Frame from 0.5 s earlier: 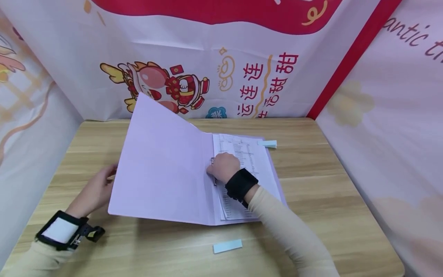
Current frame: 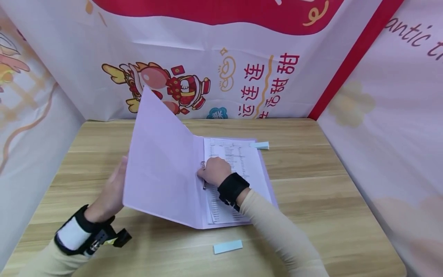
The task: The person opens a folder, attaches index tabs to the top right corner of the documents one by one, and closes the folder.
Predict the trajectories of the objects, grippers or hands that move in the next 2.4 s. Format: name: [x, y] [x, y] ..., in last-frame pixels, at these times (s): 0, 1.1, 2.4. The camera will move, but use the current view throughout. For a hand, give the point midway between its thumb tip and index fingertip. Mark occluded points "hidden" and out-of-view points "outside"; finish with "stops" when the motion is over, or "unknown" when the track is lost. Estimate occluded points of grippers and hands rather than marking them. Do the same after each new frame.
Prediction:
light purple folder: [197, 175] [223, 176] hidden
left hand: [136, 149] [203, 169] unknown
right hand: [203, 175] [236, 156] unknown

